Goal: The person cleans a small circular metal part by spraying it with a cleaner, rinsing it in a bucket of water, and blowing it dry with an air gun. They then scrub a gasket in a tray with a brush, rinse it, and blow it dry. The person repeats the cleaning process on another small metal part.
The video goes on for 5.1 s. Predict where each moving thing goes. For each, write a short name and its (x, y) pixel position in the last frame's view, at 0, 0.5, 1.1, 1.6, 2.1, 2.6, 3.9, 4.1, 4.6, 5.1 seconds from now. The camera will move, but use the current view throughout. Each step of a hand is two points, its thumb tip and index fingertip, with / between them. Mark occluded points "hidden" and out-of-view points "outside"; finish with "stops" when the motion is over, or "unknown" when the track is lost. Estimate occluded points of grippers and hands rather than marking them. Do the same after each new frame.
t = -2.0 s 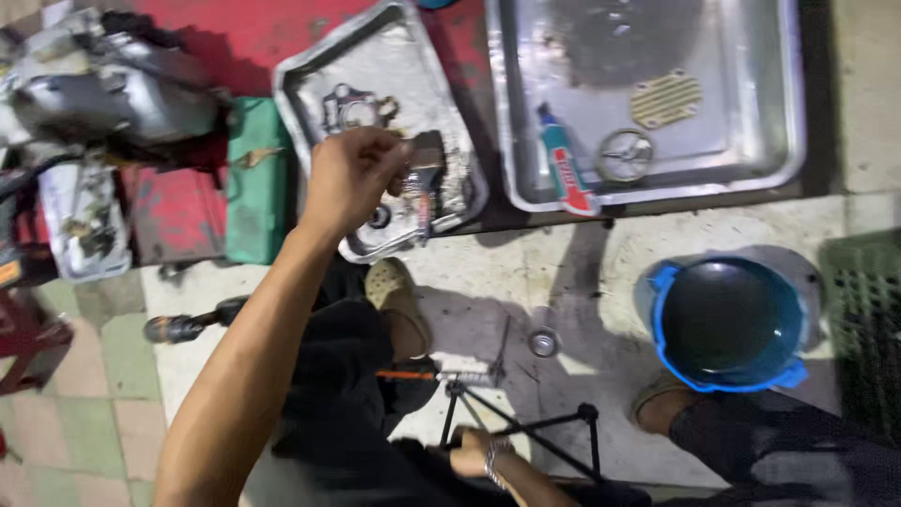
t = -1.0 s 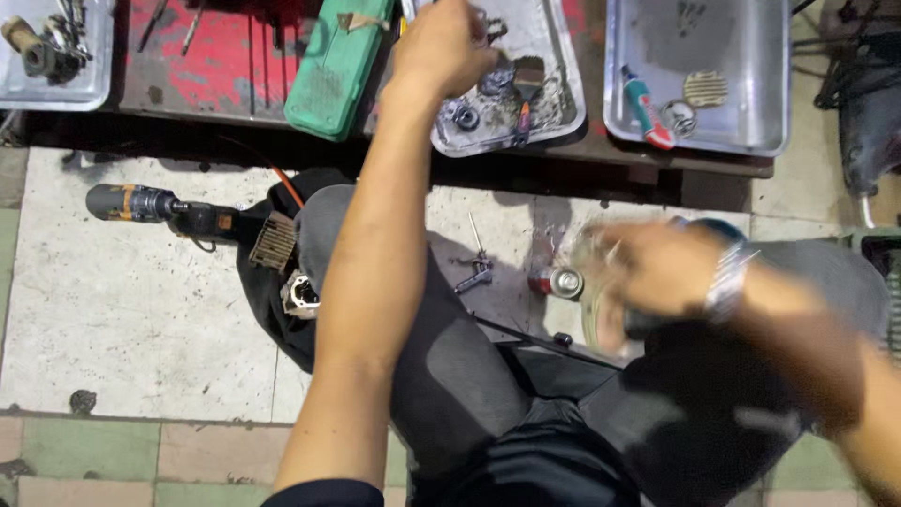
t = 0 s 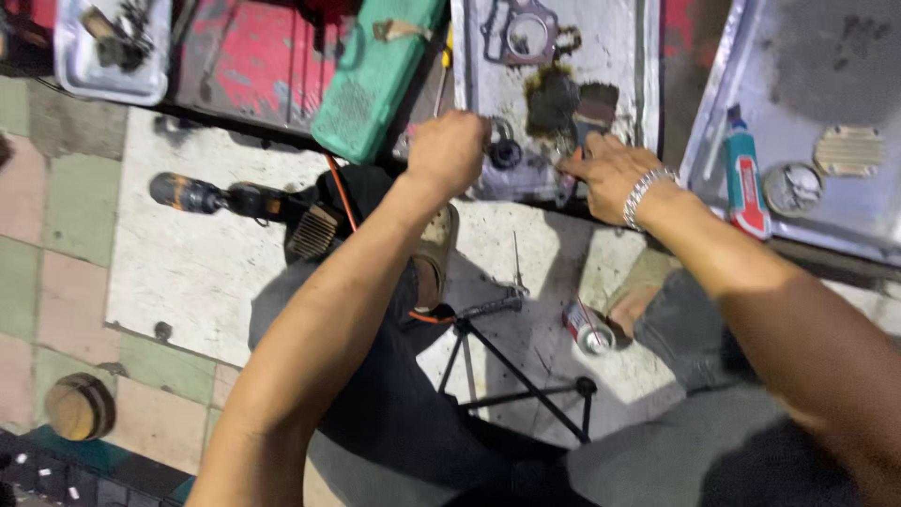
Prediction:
small black round metal part: hidden (497, 148) (519, 155) (536, 139) (539, 141) (538, 140) (541, 139) (540, 136) stops
flat paintbrush with dark handle: (590, 130) (612, 138) (598, 135) (583, 134) (583, 136) (569, 141) (565, 136) (558, 137) (550, 134) (552, 129)
left hand: (469, 145)/(481, 142) (490, 185)/(497, 156) (513, 199)/(516, 156) (532, 166)/(534, 123) (529, 164)/(535, 127) (531, 167)/(540, 124) (531, 168)/(537, 123) (530, 167)/(538, 121) (530, 167)/(537, 120) (532, 161)/(538, 114)
right hand: (599, 185)/(559, 163) (603, 127)/(611, 117) (590, 126)/(592, 121) (573, 124)/(572, 112) (575, 137)/(576, 128) (567, 145)/(554, 135) (554, 137)/(552, 128) (545, 145)/(546, 138) (539, 142)/(539, 135) (545, 137)/(546, 130)

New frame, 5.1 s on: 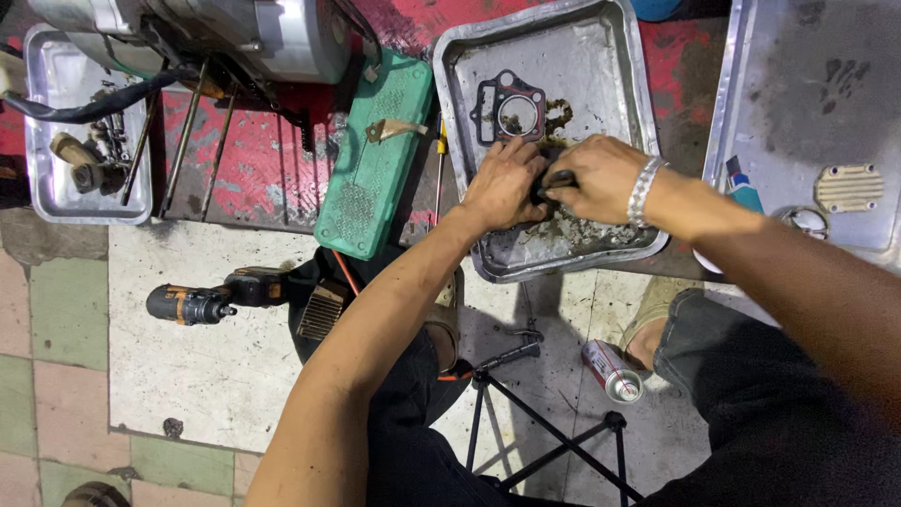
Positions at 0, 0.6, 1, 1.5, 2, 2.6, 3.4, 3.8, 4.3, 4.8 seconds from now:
flat paintbrush with dark handle: (559, 180) (566, 174) (555, 181) (553, 178) (558, 173) (560, 164) (553, 166) (549, 170) (547, 173) (626, 151)
right hand: (555, 195)/(554, 186) (566, 185)/(564, 175) (556, 197)/(551, 189) (552, 191)/(558, 186) (547, 186)/(547, 174) (558, 181)/(554, 170) (550, 178)/(548, 171) (548, 182)/(542, 179) (546, 189)/(540, 180) (623, 158)/(621, 149)

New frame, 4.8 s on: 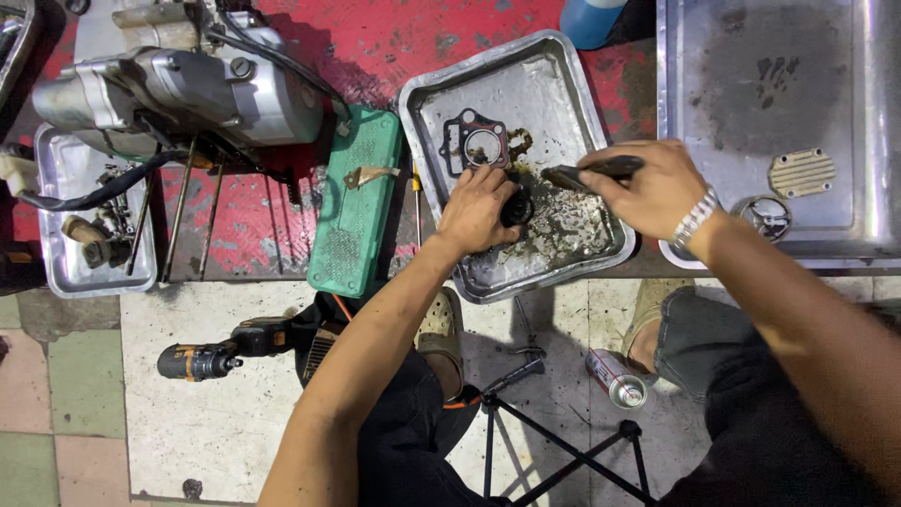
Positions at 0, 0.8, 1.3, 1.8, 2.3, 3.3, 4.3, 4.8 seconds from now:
small black round metal part: (514, 207) (504, 180) (503, 189) stops
flat paintbrush with dark handle: (591, 172) (558, 169) (527, 181) (530, 183) stops
left hand: (517, 233)/(513, 188) (503, 205)/(501, 161) (510, 212)/(508, 169) (513, 218)/(512, 176) stops
right hand: (589, 179)/(587, 171) (553, 177)/(550, 162) (517, 187)/(516, 174) (522, 193)/(527, 186) (523, 187)/(522, 183) (521, 194)/(528, 187) (514, 192)/(515, 186) (520, 195)/(523, 190)

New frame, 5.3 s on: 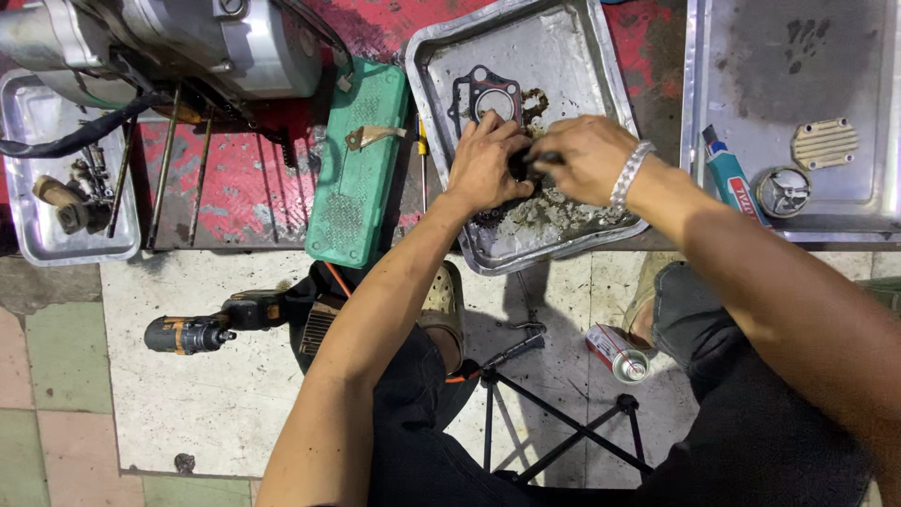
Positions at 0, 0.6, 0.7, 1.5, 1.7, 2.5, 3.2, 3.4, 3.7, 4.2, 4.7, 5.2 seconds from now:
small black round metal part: (521, 163) (518, 162) (520, 164) (519, 163) (517, 162) (519, 158) (642, 207) (743, 264) (807, 293) (706, 293) (811, 339) (676, 289)
flat paintbrush with dark handle: (546, 158) (545, 155) (550, 151) (546, 153) (552, 149) (558, 152) (676, 254) stops
left hand: (528, 191)/(528, 147) (525, 190)/(528, 144) (526, 192)/(527, 146) (524, 190)/(525, 147) (523, 192)/(523, 147) (521, 188)/(521, 140) (627, 252)/(619, 198) (719, 275)/(710, 263) (801, 315)/(778, 303) (698, 308)/(699, 291) (811, 341)/(812, 341) (675, 297)/(670, 281)
right hand: (539, 166)/(538, 162) (555, 174)/(550, 166) (546, 157)/(543, 150) (536, 163)/(540, 152) (550, 157)/(546, 147) (552, 162)/(552, 153) (759, 417)/(772, 356) outside (881, 418)/(890, 374) (861, 383)/(866, 344) (865, 388)/(868, 351) (873, 390)/(877, 352)

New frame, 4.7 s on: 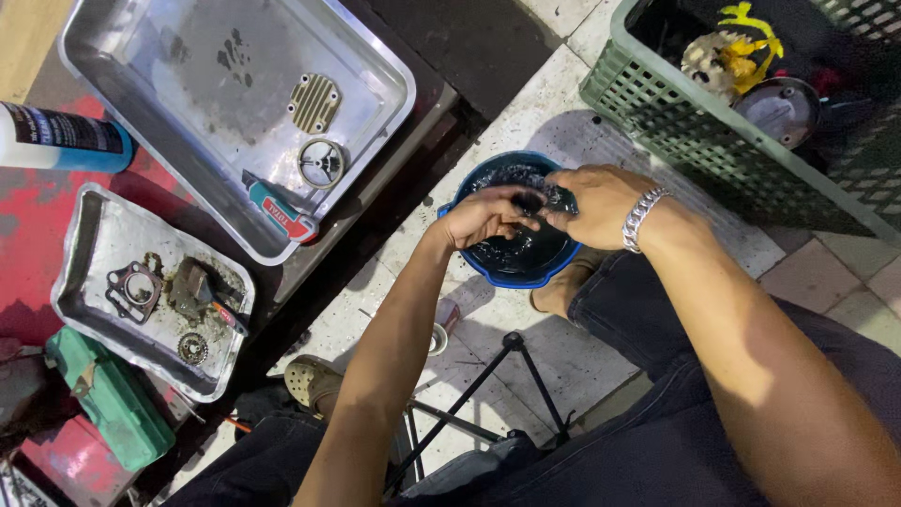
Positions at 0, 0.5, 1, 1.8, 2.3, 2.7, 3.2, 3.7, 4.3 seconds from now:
small black round metal part: (527, 203) (506, 218) (515, 236) (520, 226) (530, 231) (530, 228) (525, 197) (538, 179) (535, 191)
left hand: (518, 208)/(539, 199) (508, 225)/(498, 215) (524, 240)/(523, 224) (526, 223)/(518, 220) (522, 222)/(528, 214) (522, 235)/(520, 217) (516, 192)/(522, 198) (527, 199)/(524, 188) (518, 213)/(516, 220)
right hand: (552, 221)/(556, 177) (543, 223)/(545, 179) (543, 252)/(539, 207) (550, 269)/(540, 219) (537, 244)/(540, 237) (542, 226)/(541, 223) (534, 189)/(527, 194) (557, 181)/(538, 170) (540, 202)/(537, 187)

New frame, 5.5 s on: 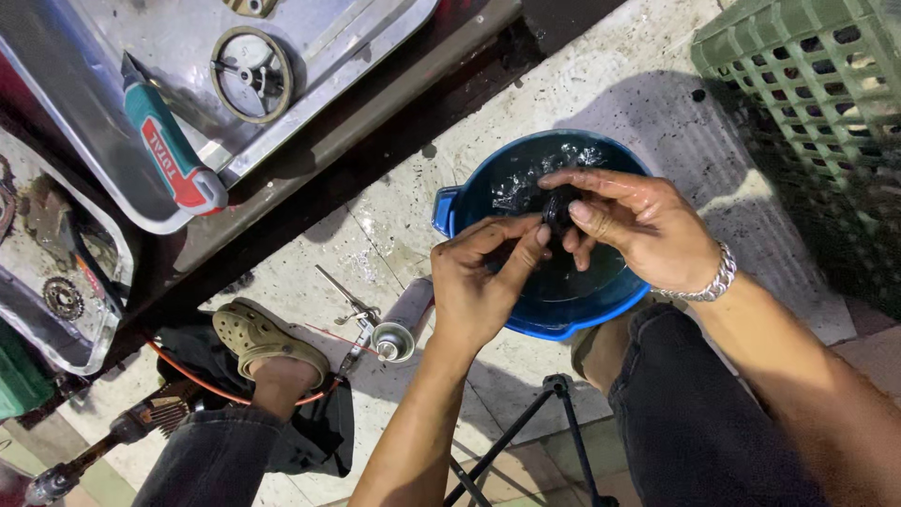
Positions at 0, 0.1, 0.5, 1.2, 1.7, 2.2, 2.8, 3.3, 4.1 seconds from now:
small black round metal part: (559, 210) (561, 208) (561, 205) (550, 209) (573, 193) (589, 178) (561, 186) (710, 104) (398, 269)
left hand: (543, 234)/(542, 221) (545, 232)/(542, 222) (549, 232)/(548, 224) (542, 201)/(537, 196) (560, 207)/(561, 193) (565, 187)/(565, 173) (554, 181)/(550, 181) (683, 139)/(698, 122) (426, 274)/(426, 267)
right hand: (575, 215)/(549, 186) (578, 214)/(550, 187) (575, 209)/(547, 185) (567, 209)/(560, 189) (579, 220)/(563, 174) (623, 231)/(605, 200) (588, 204)/(597, 177) (717, 117)/(721, 104) (499, 356)/(508, 337)

